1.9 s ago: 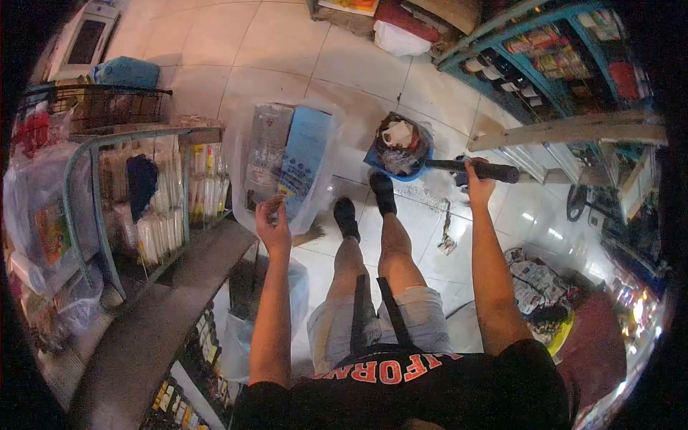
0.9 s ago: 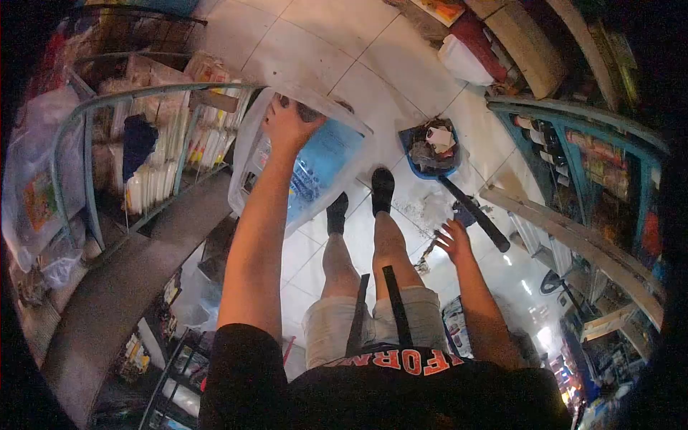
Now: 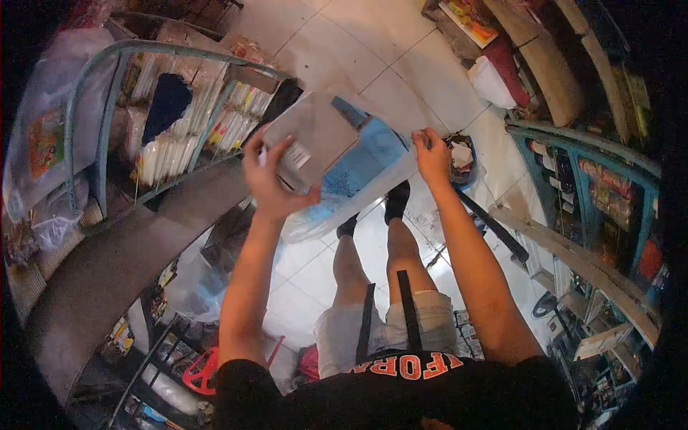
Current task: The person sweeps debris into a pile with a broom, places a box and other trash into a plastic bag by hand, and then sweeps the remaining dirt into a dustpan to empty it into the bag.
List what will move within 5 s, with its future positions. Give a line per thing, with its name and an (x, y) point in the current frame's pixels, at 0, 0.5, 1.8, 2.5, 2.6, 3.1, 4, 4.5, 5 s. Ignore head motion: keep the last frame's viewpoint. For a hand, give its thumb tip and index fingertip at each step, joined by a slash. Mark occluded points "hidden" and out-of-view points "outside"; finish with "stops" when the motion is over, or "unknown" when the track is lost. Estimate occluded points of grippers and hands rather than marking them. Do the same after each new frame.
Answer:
blue long-handled dustpan: (460, 167) (460, 167) (460, 167) (461, 211) (461, 231) (218, 318) (268, 240) (278, 244) (258, 308)
long grey box: (306, 145) (206, 214) hidden hidden hidden (275, 171) stops
clear plastic bag with blue box and trash: (355, 172) (354, 166) (333, 165) (333, 167) (330, 166) (295, 185) (288, 175) (287, 181) (308, 188)
bunch of paper and wrapper trash: (460, 157) (460, 157) (460, 157) (475, 186) (488, 199) (331, 225) (309, 174) (307, 169) (307, 169)
left hand: (315, 181)/(287, 139) (135, 326)/(131, 286) (295, 199)/(255, 187) (258, 183)/(256, 168) (257, 184)/(257, 169) (256, 196)/(253, 175) (259, 201)/(252, 178) (258, 206)/(250, 184) (247, 206)/(238, 188)
right hand: (416, 134)/(420, 138) (414, 150)/(428, 135) (491, 243)/(517, 251) (595, 329)/(609, 323) unknown

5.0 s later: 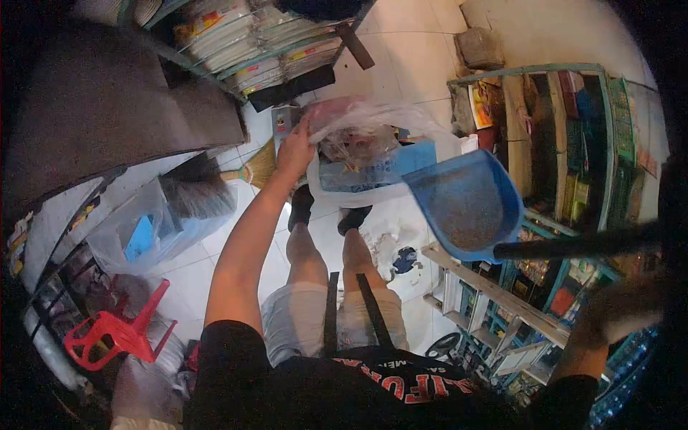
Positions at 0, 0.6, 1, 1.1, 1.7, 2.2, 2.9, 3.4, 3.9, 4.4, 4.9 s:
blue long-handled dustpan: (468, 206) (441, 179) (419, 179) stops
straw broom: (247, 171) (247, 171) (247, 171) (247, 171) (247, 171) (247, 171) (247, 171) (247, 171) (247, 171) (243, 177) (287, 224)
clear plastic bag with blue box and trash: (376, 156) (394, 155) (406, 158) (414, 159) (398, 135) (386, 153) (383, 153) (390, 147) stops
bunch of paper and wrapper trash: (360, 145) (360, 145) (360, 145) (360, 145) (367, 107) (366, 131) (366, 131) (360, 129) hidden hidden hidden
left hand: (311, 141)/(314, 119) (327, 126)/(323, 121) (343, 136)/(333, 129) (358, 144)/(343, 133) (340, 108)/(322, 126) (345, 127)/(326, 146) (346, 127)/(321, 129) (273, 236)/(273, 241) (215, 244)/(213, 233) (199, 263)/(198, 259) (199, 274)/(197, 272)

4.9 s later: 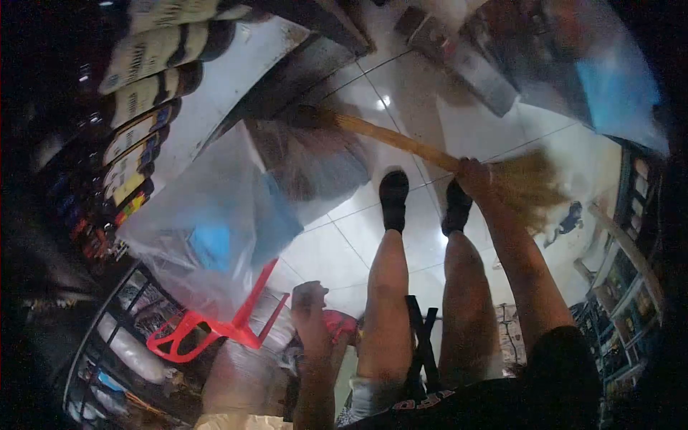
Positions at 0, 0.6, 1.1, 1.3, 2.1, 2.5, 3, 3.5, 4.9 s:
straw broom: (478, 174) (575, 354) outside (405, 362) (308, 353) (267, 357) (375, 284) (221, 336) (519, 316)
clear plastic bag with blue and grey boxes: (242, 215) (242, 215) (242, 215) (242, 215) (203, 347) (203, 389) (208, 365) (225, 325) (292, 320)
left hand: (322, 290)/(317, 285) (523, 358)/(510, 321) (503, 413)/(524, 388) (172, 341)/(163, 342) (193, 398)/(193, 394) (184, 429)/(178, 422) (187, 412)/(184, 404) (205, 390)/(206, 386) (225, 414)/(226, 407)
right hand: (461, 175)/(465, 166) (556, 287)/(571, 268) (548, 414)/(533, 396) (510, 401)/(508, 373) (412, 427)/(430, 411) (288, 335)/(295, 326) (451, 342)/(447, 332) (349, 379)/(357, 358) (515, 348)/(514, 335)

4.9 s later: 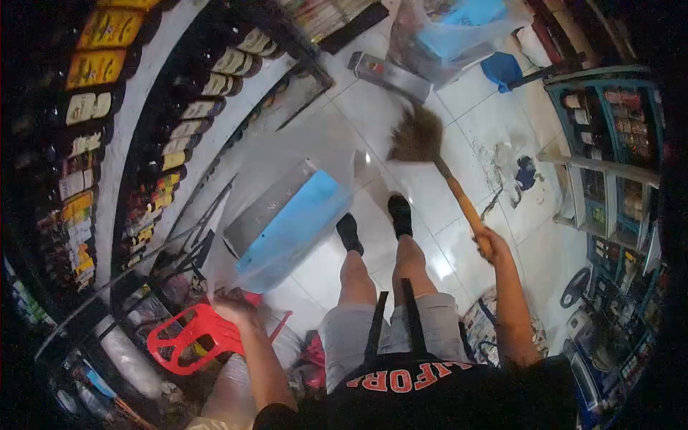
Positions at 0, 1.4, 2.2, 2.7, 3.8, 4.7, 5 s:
blue long-handled dustpan: (501, 70) (501, 70) (501, 70) (501, 70) (496, 91) (431, 150) (430, 150)
straw broom: (441, 167) (575, 134) (559, 201) (577, 217) (552, 261) (471, 328) (459, 300)
clear plastic bag with blue and grey boxes: (285, 220) (292, 105) stops
left hand: (216, 287)/(219, 279) (352, 179)/(348, 181) (524, 131)/(522, 124) (594, 80)/(606, 67) (554, 109)/(553, 104) (458, 176)/(467, 172) (455, 183)/(461, 178)
right hand: (480, 230)/(477, 226) (556, 194)/(556, 189) (543, 275)/(535, 270) (557, 248)/(564, 243) (505, 305)/(511, 306) (424, 338)/(421, 338) (452, 286)/(448, 289)

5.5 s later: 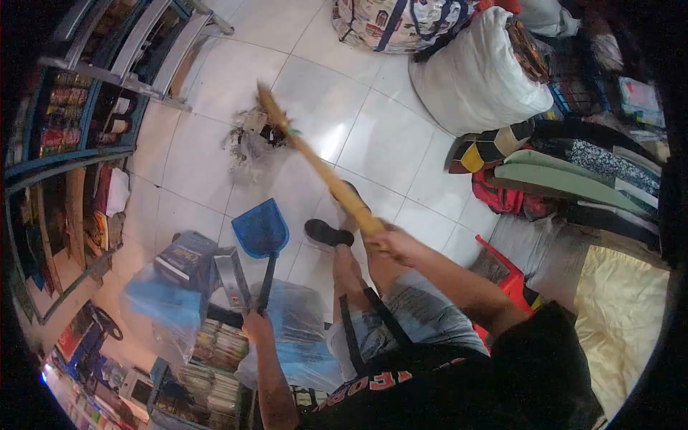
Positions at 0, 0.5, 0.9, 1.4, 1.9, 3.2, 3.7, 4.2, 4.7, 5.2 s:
blue long-handled dustpan: (260, 228) (261, 225) (262, 223) (259, 225) (256, 228) (226, 194) (228, 191) (231, 205) (230, 207) (228, 191)
straw broom: (292, 138) (384, 107) (308, 117) (329, 99) (377, 67) (289, 114) (278, 160) (291, 113) (264, 181) (349, 110)
dark blue scrap: (275, 134) (275, 134) (275, 134) (275, 134) (275, 134) (275, 134) (257, 173) (242, 210) (247, 203) (252, 196)
crumpled clear plastic wrapper: (258, 150) (258, 150) (258, 150) (258, 150) (258, 150) (258, 150) (232, 183) (236, 197) (236, 202) (234, 182)
left hand: (263, 313)/(255, 310) (256, 311)/(245, 308) (256, 310)/(245, 307) (255, 311)/(243, 310) (249, 312)/(235, 308) (186, 251)/(185, 248) (187, 244)/(184, 241) (190, 267)/(187, 267) (195, 265)/(194, 269) (246, 303)/(249, 301)
right hand: (371, 236)/(373, 217) (374, 142)/(374, 144) (399, 170)/(393, 145) (352, 156)/(355, 132) (408, 123)/(407, 112) (301, 177)/(300, 160) (355, 222)/(340, 193) (307, 177)/(306, 155) (344, 233)/(325, 203) (382, 188)/(378, 167)

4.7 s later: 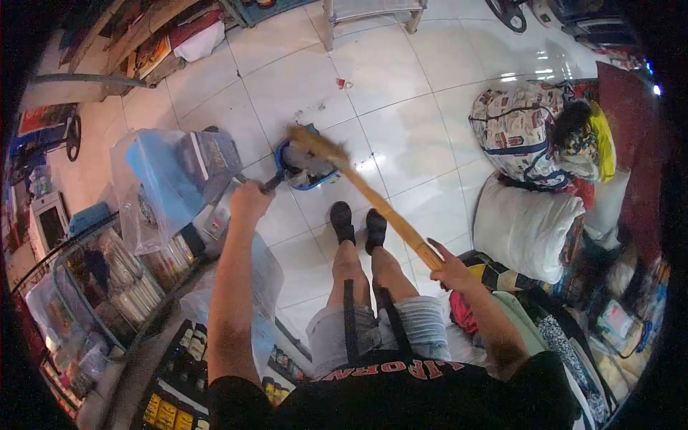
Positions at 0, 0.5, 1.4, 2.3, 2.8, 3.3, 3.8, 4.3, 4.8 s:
blue long-handled dustpan: (304, 159) (311, 147) (300, 27) (226, 23) (174, 88) (102, 170) (90, 251) (77, 288) (86, 287)
straw broom: (342, 164) (439, 174) (413, 78) (377, 47) stops
clear plastic bag with blue box and trash: (172, 181) (172, 181) (172, 181) (172, 181) (172, 181) (169, 197) (166, 197) (162, 199) (161, 192)
dark blue scrap: (302, 163) (310, 161) (302, 93) (289, 85) (265, 69) (186, 70) (155, 134) (141, 182) (133, 205)
crumpled clear plastic wrapper: (307, 159) (320, 143) (304, 65) (268, 66) (231, 72) (146, 103) (141, 174) (127, 202) (120, 216)
left hand: (272, 193)/(265, 194) (289, 264)/(287, 262) (320, 168)/(316, 165) (307, 51)/(326, 56) (190, 76)/(173, 79) (165, 234)/(154, 231) (168, 235)/(165, 232) stops
right hand: (434, 277)/(430, 245) (449, 259)/(454, 242) (440, 8)/(440, 13) (350, 75)/(346, 50) outside unknown

